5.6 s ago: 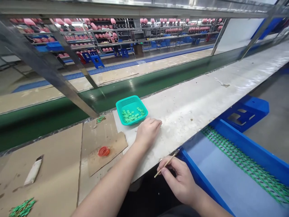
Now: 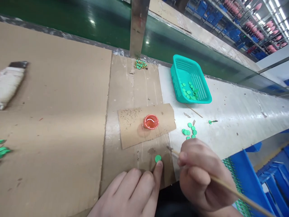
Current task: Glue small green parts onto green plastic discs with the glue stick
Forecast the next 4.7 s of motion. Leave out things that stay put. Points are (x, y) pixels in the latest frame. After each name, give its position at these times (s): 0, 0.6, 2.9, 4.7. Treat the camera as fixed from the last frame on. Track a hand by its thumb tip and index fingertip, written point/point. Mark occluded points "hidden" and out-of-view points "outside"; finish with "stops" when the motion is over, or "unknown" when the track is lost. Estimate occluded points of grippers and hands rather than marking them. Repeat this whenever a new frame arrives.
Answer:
wooden glue stick with metal tip: (221, 183) (199, 194) (203, 195) (218, 182)
left hand: (148, 181)/(158, 164) (151, 186)/(157, 175) (148, 185)/(159, 165) (147, 184)/(161, 163)
right hand: (191, 170)/(175, 158) (181, 189)/(171, 180) (190, 191)/(176, 179) (190, 171)/(182, 158)

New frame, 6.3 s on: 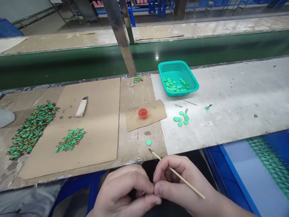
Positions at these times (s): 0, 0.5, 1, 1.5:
wooden glue stick with metal tip: (177, 174) (172, 152) (163, 148) (162, 147)
left hand: (159, 197)/(152, 197) (139, 158)/(145, 157) (139, 154)/(146, 152) (138, 156)/(145, 154)
right hand: (145, 203)/(157, 189) (160, 148)/(155, 149) (154, 142)/(150, 145) (151, 142)/(150, 145)

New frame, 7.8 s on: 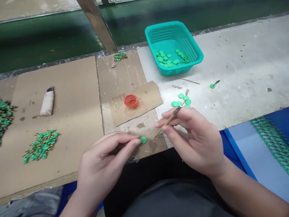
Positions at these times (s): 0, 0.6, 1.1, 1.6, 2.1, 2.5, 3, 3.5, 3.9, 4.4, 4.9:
wooden glue stick with metal tip: (168, 121) (171, 122) (169, 123) (163, 122) (160, 132) (155, 132) (130, 142) (175, 134) (160, 134) (159, 130) (154, 116)
left hand: (138, 140)/(138, 142) (137, 141)/(139, 143) (138, 146)/(144, 145) (140, 144)/(147, 143) (140, 144)/(146, 146) (140, 145)/(148, 145) (136, 145)/(139, 145) (139, 144)/(144, 144) (139, 145)/(145, 146) (138, 145)/(144, 144) (137, 145)/(144, 145)
right hand: (164, 127)/(163, 120) (163, 130)/(161, 127) (164, 132)/(159, 129) (164, 135)/(153, 137) (155, 145)/(145, 147) (149, 146)/(141, 144) (149, 146)/(137, 153) (148, 145)/(149, 149) (146, 146)/(149, 154) (147, 143)/(150, 151) (146, 133)/(151, 141)

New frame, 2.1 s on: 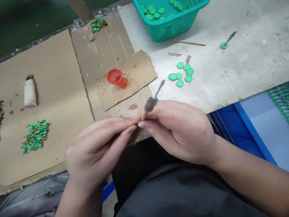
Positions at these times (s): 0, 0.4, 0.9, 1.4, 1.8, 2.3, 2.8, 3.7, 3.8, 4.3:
wooden glue stick with metal tip: (148, 108) (143, 111) (108, 124) (168, 109) (150, 111) (147, 106) (139, 88) (103, 101) (121, 94) (164, 75)
left hand: (132, 128)/(138, 128) (131, 128)/(139, 128) (127, 129)/(130, 129) (131, 128)/(135, 127) (131, 128)/(136, 128) (130, 128)/(136, 127) (128, 129)/(135, 128) (126, 128)/(135, 128) (127, 128)/(135, 127) (124, 125)/(128, 125)
right hand: (141, 125)/(129, 129) (137, 127)/(126, 126) (135, 127)/(119, 136) (134, 126)/(137, 131) (131, 127)/(139, 137) (134, 124)/(137, 133) (130, 112)/(138, 121) (129, 118)/(129, 130) (129, 115)/(135, 125) (148, 99)/(159, 105)

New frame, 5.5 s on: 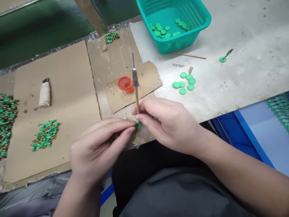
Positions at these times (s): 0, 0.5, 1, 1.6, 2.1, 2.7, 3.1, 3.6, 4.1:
wooden glue stick with metal tip: (136, 90) (140, 91) (119, 109) (145, 98) (136, 101) (163, 85) (157, 97) (155, 100) (157, 101)
green plastic disc: (138, 125) (138, 125) (138, 125) (138, 125) (133, 127) (127, 129) hidden hidden hidden
small green and gold part: (136, 126) (136, 126) hidden hidden hidden (125, 126) (87, 163) (71, 186) (91, 171)
left hand: (132, 129)/(137, 128) (131, 128)/(135, 127) (131, 129)/(134, 129) (132, 130)/(135, 129) (133, 129)/(136, 129) (121, 126)/(121, 126) (82, 155)/(99, 152) unknown
right hand: (138, 116)/(139, 124) (139, 118)/(138, 126) (139, 121)/(132, 131) (140, 119)/(136, 129) (139, 120)/(130, 127) (146, 108)/(143, 110) (143, 112)/(141, 119) (139, 115)/(140, 121) (140, 116)/(138, 124)

